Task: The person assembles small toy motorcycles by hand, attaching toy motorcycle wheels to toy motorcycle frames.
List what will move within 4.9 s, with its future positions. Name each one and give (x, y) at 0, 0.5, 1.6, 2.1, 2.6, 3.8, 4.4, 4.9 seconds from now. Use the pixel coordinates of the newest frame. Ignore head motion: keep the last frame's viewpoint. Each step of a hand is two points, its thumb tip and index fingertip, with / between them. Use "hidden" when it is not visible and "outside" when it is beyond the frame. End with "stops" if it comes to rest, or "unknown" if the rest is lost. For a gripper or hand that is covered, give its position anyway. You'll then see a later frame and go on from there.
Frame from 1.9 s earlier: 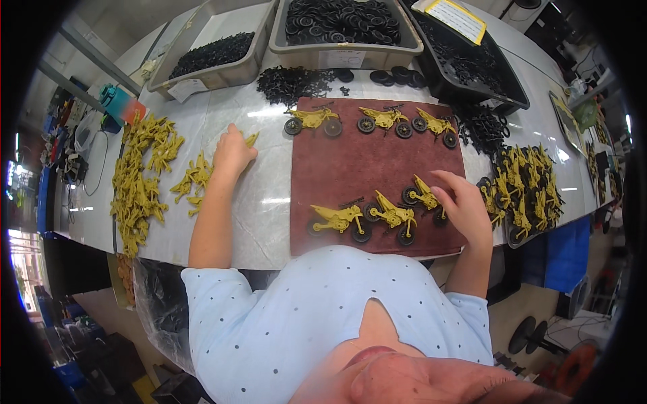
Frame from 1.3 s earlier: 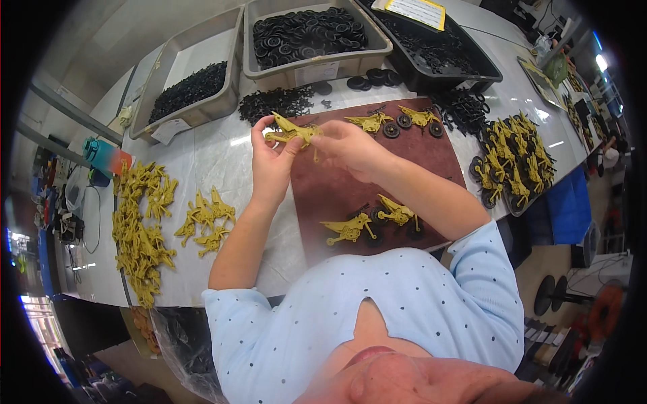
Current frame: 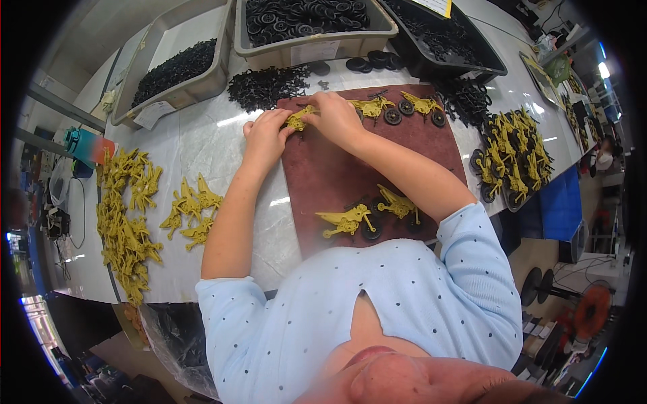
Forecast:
yellow toy motorcycle with black wheels: (299, 123) (298, 122) (336, 134) (338, 140) (348, 175) (343, 178) stops
yellow motorcycle frame half: (298, 119) (297, 119) (334, 126) (334, 139) hidden hidden hidden hidden
yellow motorcycle frame half: (207, 196) (207, 196) (207, 196) (207, 196) (207, 196) (406, 100) (397, 107) (380, 109)
left hand: (292, 129)/(289, 113) (289, 129)/(292, 108) (312, 145)/(321, 124) (322, 142)/(327, 127) (303, 152)/(292, 133) (350, 89)/(350, 81) (360, 106)/(366, 98) (366, 120)/(370, 101)
right hand: (305, 118)/(312, 102) (308, 125)/(300, 113) (336, 128)/(331, 120) (353, 146)/(344, 124) (355, 159)/(353, 141) (381, 98)/(379, 89) (373, 100)/(380, 97) (380, 101)/(380, 105)

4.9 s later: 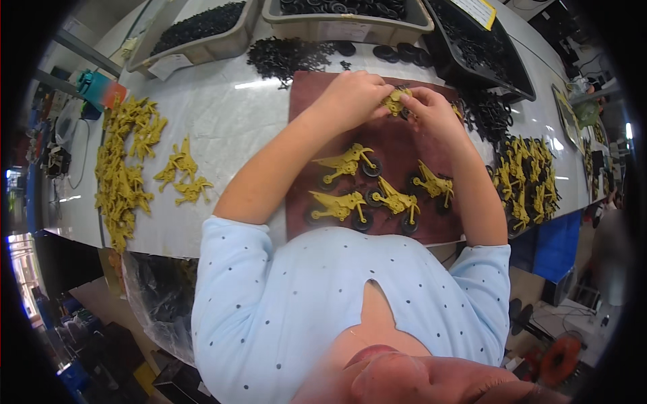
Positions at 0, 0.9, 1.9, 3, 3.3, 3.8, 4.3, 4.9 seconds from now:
yellow toy motorcycle with black wheels: (397, 107) (397, 107) (397, 107) (397, 107) (397, 107) (393, 98) (393, 110) (417, 126)
yellow motorcycle frame half: (396, 100) (434, 109) (406, 98) (400, 96) (399, 96) (398, 97) (398, 111) (422, 128)
left hand: (383, 110)/(391, 93) (334, 167)/(337, 148) (386, 106)/(392, 90) (380, 105)/(380, 96) (378, 105)/(379, 96) (379, 101)/(383, 91) (373, 116)/(381, 102) (378, 127)/(388, 115)
right hand: (401, 95)/(400, 99) (445, 106)/(436, 108) (404, 89)/(408, 85) (395, 96)/(405, 87) (394, 98)/(404, 89) (396, 112)/(392, 94) (397, 117)/(394, 107) (407, 135)/(418, 108)

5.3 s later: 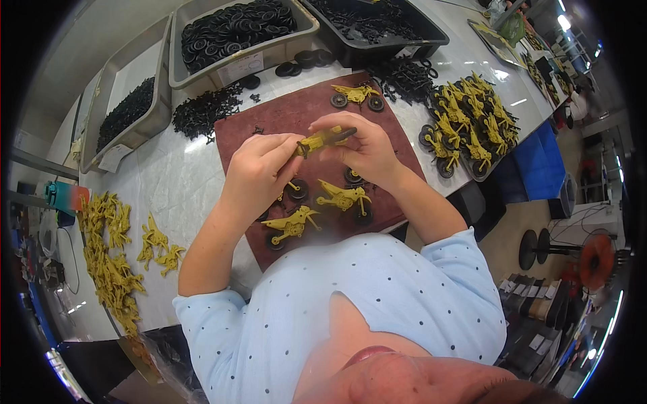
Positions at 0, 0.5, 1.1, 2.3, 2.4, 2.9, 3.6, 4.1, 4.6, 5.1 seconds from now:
yellow toy motorcycle with black wheels: (322, 139) (312, 168) (308, 168) (317, 173) (315, 175) (320, 177) (324, 178) (336, 194) (321, 176) (315, 180)
yellow motorcycle frame half: (320, 141) (309, 165) hidden hidden hidden hidden hidden hidden hidden hidden
left hand: (296, 158)/(302, 141) (286, 171)/(278, 117) (286, 173)/(285, 157) (306, 190)/(299, 160) (301, 189)/(296, 164) (309, 189)/(305, 172) (309, 194)/(306, 174) (318, 202)/(315, 184) (306, 185)/(302, 174) (297, 186)/(298, 176)
right hand: (322, 157)/(316, 127) (332, 174)/(325, 169) (319, 179)/(321, 147) (332, 179)/(326, 155) (328, 182)/(325, 156) (334, 172)/(344, 160) (330, 192)/(333, 160) (327, 206)/(328, 179) (330, 198)/(334, 165) (343, 195)/(345, 173)

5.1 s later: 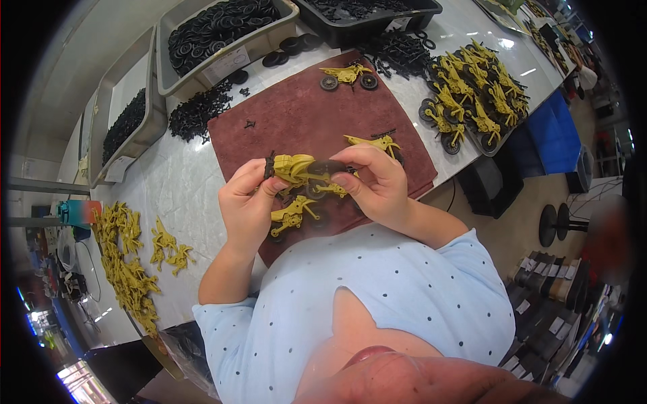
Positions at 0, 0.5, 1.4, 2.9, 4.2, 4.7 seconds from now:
yellow toy motorcycle with black wheels: (299, 169) (303, 195) (319, 180) (306, 180) stops
yellow motorcycle frame half: (163, 238) (163, 238) (163, 238) (163, 238) (173, 222) (330, 86)
left hand: (285, 177)/(285, 166) (284, 189)/(285, 176) (307, 195)/(295, 172) (296, 163)/(302, 178) (169, 208)/(162, 206) (297, 80)/(296, 78)
right hand: (333, 182)/(332, 158) (320, 203)/(324, 169) (319, 198)/(316, 161) (316, 150)/(311, 169) (361, 130)/(356, 124) (335, 93)/(335, 76)

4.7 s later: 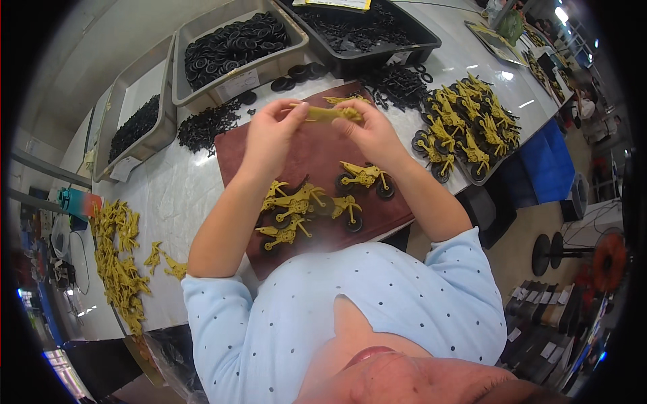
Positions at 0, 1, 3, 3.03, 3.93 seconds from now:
yellow toy motorcycle with black wheels: (353, 100) (353, 100) (327, 126) (327, 125) (329, 113)
yellow motorcycle frame half: (329, 114) (359, 91) (335, 113) (335, 113) (334, 100)
left hand: (301, 107)/(300, 105) (339, 114)/(341, 101) (316, 138)/(320, 121) (315, 136)/(319, 119) (310, 128)/(310, 116)
right hand: (334, 121)/(335, 105) (354, 96)/(361, 95) (333, 137)/(325, 123) (333, 138)/(324, 122) (330, 120)/(335, 95)

